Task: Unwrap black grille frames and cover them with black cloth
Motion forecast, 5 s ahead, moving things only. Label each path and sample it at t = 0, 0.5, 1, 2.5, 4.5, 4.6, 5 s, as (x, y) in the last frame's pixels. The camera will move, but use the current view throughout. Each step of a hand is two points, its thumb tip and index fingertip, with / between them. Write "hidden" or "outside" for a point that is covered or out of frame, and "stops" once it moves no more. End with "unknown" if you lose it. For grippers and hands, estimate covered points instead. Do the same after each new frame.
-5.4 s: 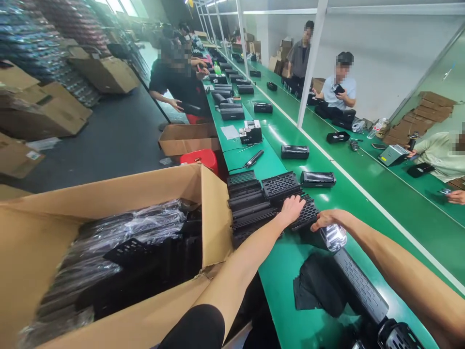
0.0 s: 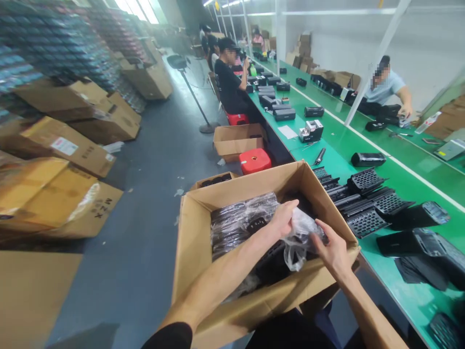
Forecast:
bunch of clear plastic bags: (301, 236) (317, 227) (389, 246) (344, 291) hidden (360, 281) (348, 275)
black grille frame: (307, 231) (306, 239) (313, 247) hidden hidden hidden hidden
clear plastic bag: hidden hidden hidden hidden (273, 214) (273, 214) (293, 227)
black grille frame: hidden hidden hidden hidden (261, 241) (258, 231) hidden
left hand: (300, 200)/(291, 210) (307, 226)/(313, 213) (306, 241)/(307, 240) (307, 214)/(307, 218) (271, 202)/(269, 205) (275, 196)/(272, 200) (310, 197)/(305, 202)
right hand: (313, 236)/(314, 222) (329, 209)/(331, 217) (430, 237)/(424, 238) (334, 243)/(333, 245) unknown

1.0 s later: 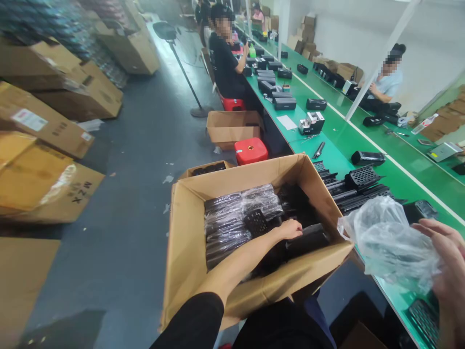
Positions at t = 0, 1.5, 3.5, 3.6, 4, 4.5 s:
bunch of clear plastic bags: (389, 242) (339, 283) hidden (356, 274) (347, 269) (340, 243)
clear plastic bag: hidden hidden (272, 206) (272, 207) (293, 220) hidden
black grille frame: hidden hidden (258, 232) (256, 223) hidden hidden
left hand: (301, 234)/(302, 233) (308, 208)/(306, 212) (270, 194)/(267, 196) (275, 188)/(271, 191) (312, 191)/(306, 196) (297, 213)/(304, 195)
right hand: (430, 236)/(423, 236) (333, 237)/(330, 239) unknown

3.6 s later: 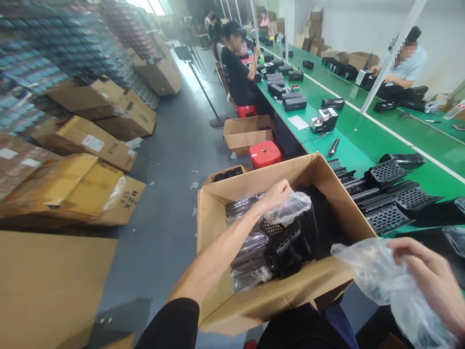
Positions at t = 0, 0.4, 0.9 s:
bunch of clear plastic bags: (385, 281) (373, 275) (364, 247)
clear plastic bag: (288, 208) (311, 222) hidden
left hand: (290, 189)/(286, 193) (329, 192)/(323, 197) (315, 215)/(321, 195)
right hand: (405, 257)/(390, 250) (349, 229)/(352, 209) (364, 206)/(362, 214)

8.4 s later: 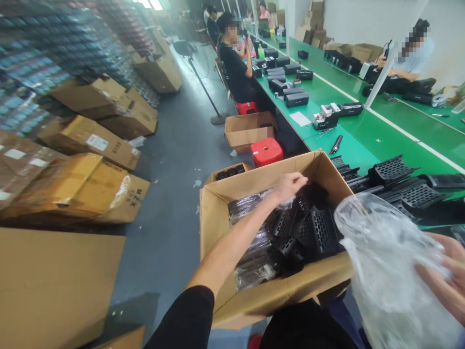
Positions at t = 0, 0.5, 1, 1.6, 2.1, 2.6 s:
bunch of clear plastic bags: hidden hidden (361, 279) (355, 283) (359, 290) (331, 283)
clear plastic bag: hidden (284, 196) (314, 193) hidden hidden hidden
clear plastic bag: hidden hidden hidden (288, 200) (299, 188) (322, 213)
left hand: (304, 183)/(305, 188) (286, 200)/(284, 202) (314, 183)/(306, 184) (295, 205)/(292, 205) (282, 173)/(277, 181) (309, 183)/(301, 194)

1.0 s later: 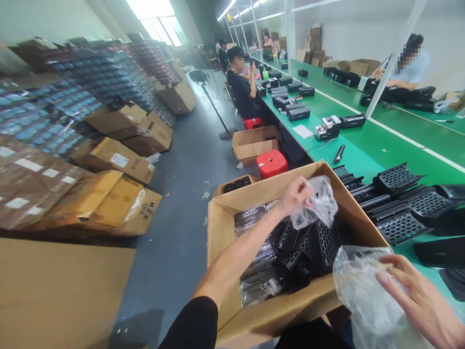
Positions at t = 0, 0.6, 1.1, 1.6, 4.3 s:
bunch of clear plastic bags: (371, 296) (366, 301) (369, 308) (338, 300) hidden
clear plastic bag: hidden (293, 211) (303, 199) (325, 223) hidden
left hand: (316, 193)/(309, 195) (300, 216)/(297, 215) (285, 184)/(280, 193) (311, 194)/(304, 205) (326, 189)/(311, 195)
right hand: (372, 266)/(377, 276) (390, 302)/(381, 295) (383, 296)/(370, 284) (332, 249)/(338, 263) unknown

